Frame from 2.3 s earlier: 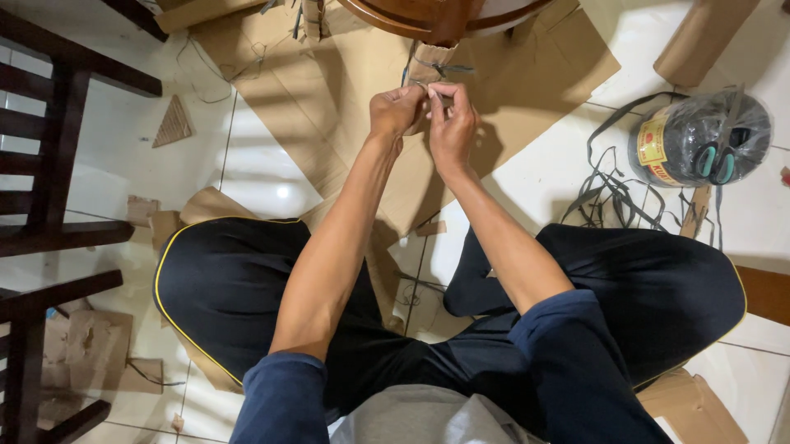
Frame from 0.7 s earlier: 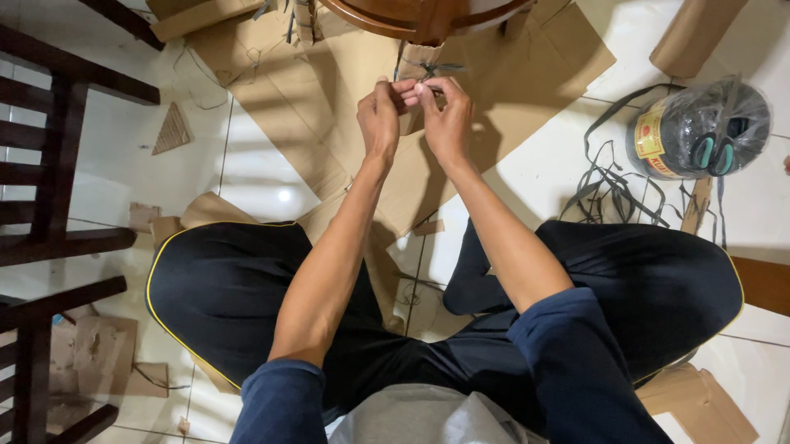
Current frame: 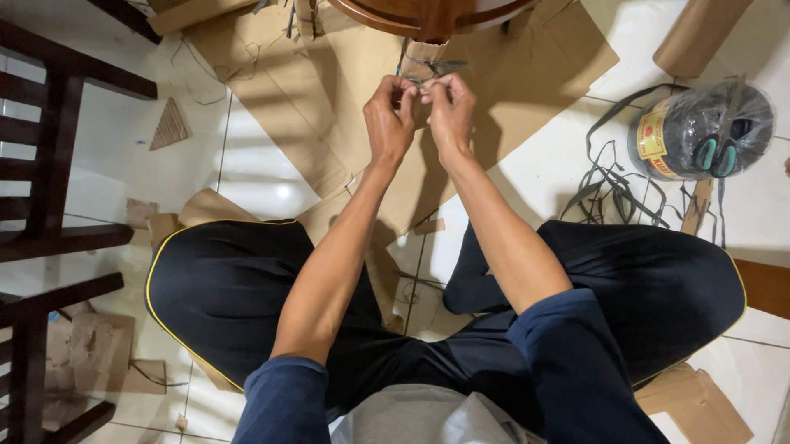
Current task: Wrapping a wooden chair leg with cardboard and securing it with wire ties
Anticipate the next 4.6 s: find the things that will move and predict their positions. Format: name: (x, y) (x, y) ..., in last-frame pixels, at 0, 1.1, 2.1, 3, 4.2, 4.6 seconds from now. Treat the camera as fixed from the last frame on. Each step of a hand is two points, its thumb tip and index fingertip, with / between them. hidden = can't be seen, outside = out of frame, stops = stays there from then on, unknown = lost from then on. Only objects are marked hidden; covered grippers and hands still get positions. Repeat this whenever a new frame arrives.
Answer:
dark grey plastic tie strip: (420, 83) (453, 72) stops
dark grey plastic tie strip: hidden hidden hidden (609, 275) (598, 279) (468, 148)
tangled bunch of plastic strips: (617, 191) (617, 191) (617, 191) (573, 252) (640, 200) (640, 200)
left hand: (411, 91)/(413, 90) (425, 81)/(422, 82) (432, 103)/(438, 97) (529, 146)/(524, 147) (582, 272)/(599, 272) (460, 144)/(439, 124)
right hand: (435, 88)/(428, 91) (440, 120)/(433, 113) (467, 174)/(463, 164) (582, 280)/(590, 285) (592, 260)/(609, 243) (466, 171)/(463, 176)

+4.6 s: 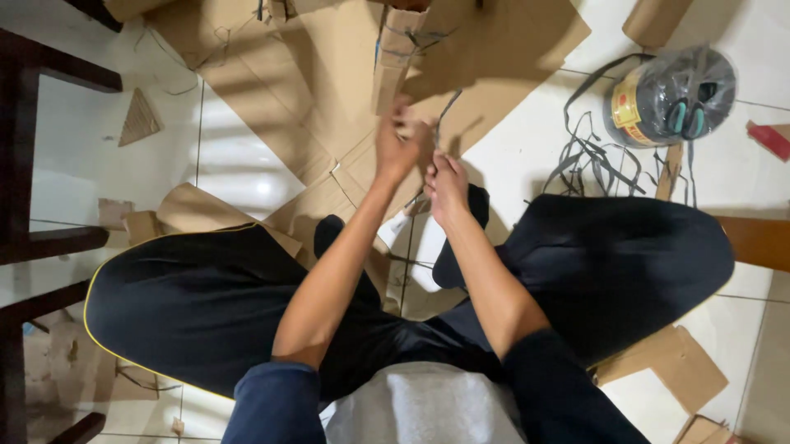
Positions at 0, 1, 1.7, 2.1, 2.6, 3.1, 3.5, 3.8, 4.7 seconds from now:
dark grey plastic tie strip: (438, 127) (397, 92) (394, 96) (396, 103) (395, 108) (391, 97) (394, 92) (399, 99) (375, 96)
left hand: (429, 123)/(407, 105) (369, 91)/(346, 62) (369, 100)/(372, 102) (382, 111)/(384, 113) (397, 126)/(398, 126) (397, 100)/(396, 100) (391, 86)/(383, 101) (393, 95)/(395, 105) (353, 92)/(339, 76)
right hand: (438, 151)/(435, 155) (386, 99)/(397, 94) (424, 94)/(412, 85) (417, 107)/(401, 89) (405, 101)/(395, 98) (406, 104)/(394, 102) (410, 99)/(401, 100) (414, 100)/(402, 98) (432, 93)/(419, 88)

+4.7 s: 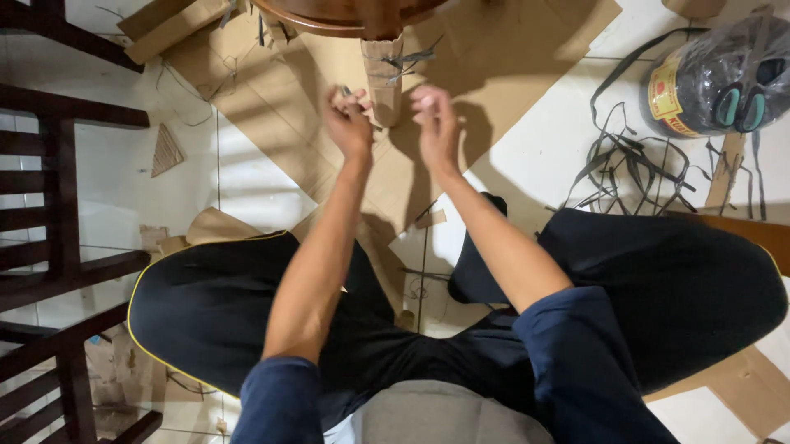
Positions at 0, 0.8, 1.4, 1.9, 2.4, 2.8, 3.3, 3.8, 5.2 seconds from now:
dark grey plastic tie strip: (370, 104) (374, 78) (385, 99) (389, 95) (388, 93) (390, 94) (387, 97) (392, 99) (400, 93)
left hand: (350, 100)/(335, 85) (346, 92)/(352, 91) (383, 96)/(382, 94) (392, 92)/(392, 95) (393, 95)/(391, 94) (397, 103)/(395, 98) (386, 103)/(394, 109) (394, 100)/(392, 110) (388, 107)/(386, 110)
right hand: (425, 98)/(414, 92) (418, 90)/(418, 91) (404, 113)/(393, 115) (396, 113)/(392, 118) (406, 95)/(403, 98) (398, 91)/(403, 93) (408, 95)/(406, 91) (396, 95)/(390, 106) (421, 77)/(420, 76)

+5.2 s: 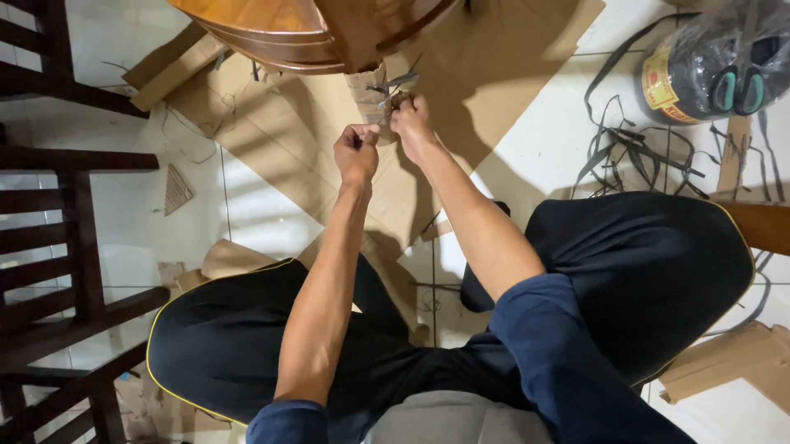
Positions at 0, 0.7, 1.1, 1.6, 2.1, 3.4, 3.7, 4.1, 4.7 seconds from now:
dark grey plastic tie strip: (385, 113) (380, 114) (380, 114) (381, 119) (371, 118) (366, 118) stops
left hand: (375, 128)/(373, 131) (373, 127)/(373, 123) (374, 130)/(369, 130) (380, 123)/(379, 123) (376, 117)/(372, 117) (369, 124)/(372, 118) stops
right hand: (404, 96)/(402, 96) (395, 103)/(391, 108) (399, 104)/(391, 107) (395, 104)/(392, 103) (380, 129)/(378, 129) (376, 127)/(367, 116) (377, 127)/(368, 116) (372, 119)/(369, 118) (372, 111)/(371, 118)

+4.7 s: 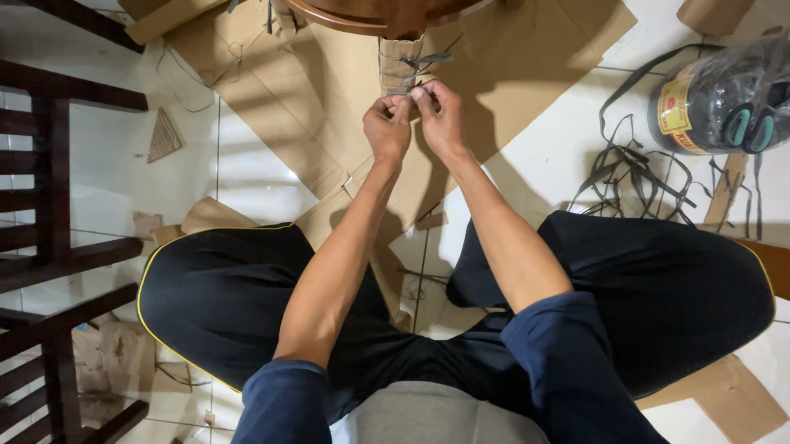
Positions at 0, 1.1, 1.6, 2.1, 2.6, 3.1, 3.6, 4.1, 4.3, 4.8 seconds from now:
dark grey plastic tie strip: (409, 91) (416, 56) stops
tangled bunch of plastic strips: (632, 176) (632, 176) (632, 176) (632, 176) (632, 176) (587, 251) (618, 262) (640, 267) (634, 263) (610, 250)
right hand: (416, 91)/(413, 98) (412, 150)/(404, 153) (410, 152)/(403, 153) (410, 213)/(400, 216) (578, 287)/(577, 282) (547, 264)/(549, 263) (612, 286)/(612, 287) (641, 292)/(657, 285) (657, 292)/(666, 283) (591, 264)/(595, 254)

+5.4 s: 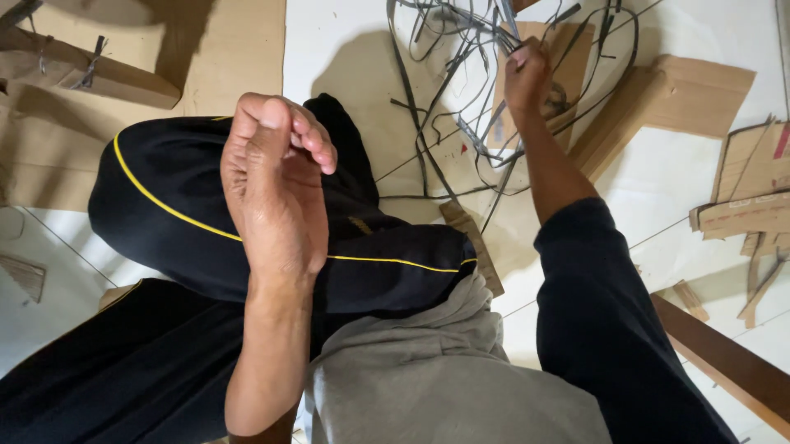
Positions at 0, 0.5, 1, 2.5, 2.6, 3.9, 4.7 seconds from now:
grey plastic tie strip: (510, 30) (454, 111) (244, 147) (201, 104) (203, 96) (201, 101) (119, 124)
tangled bunch of plastic strips: (475, 62) outside stops
left hand: (277, 111)/(290, 132) (427, 153)/(409, 92) (133, 114)/(156, 94) (193, 113)/(191, 113) (188, 110)/(195, 113) (199, 93)/(202, 97) (144, 143)/(150, 131)
right hand: (515, 58)/(517, 57) (487, 114)/(507, 110) (270, 162)/(267, 169) (207, 95)/(210, 97) (211, 81)/(215, 95) (206, 113)/(213, 112) (144, 126)/(104, 123)

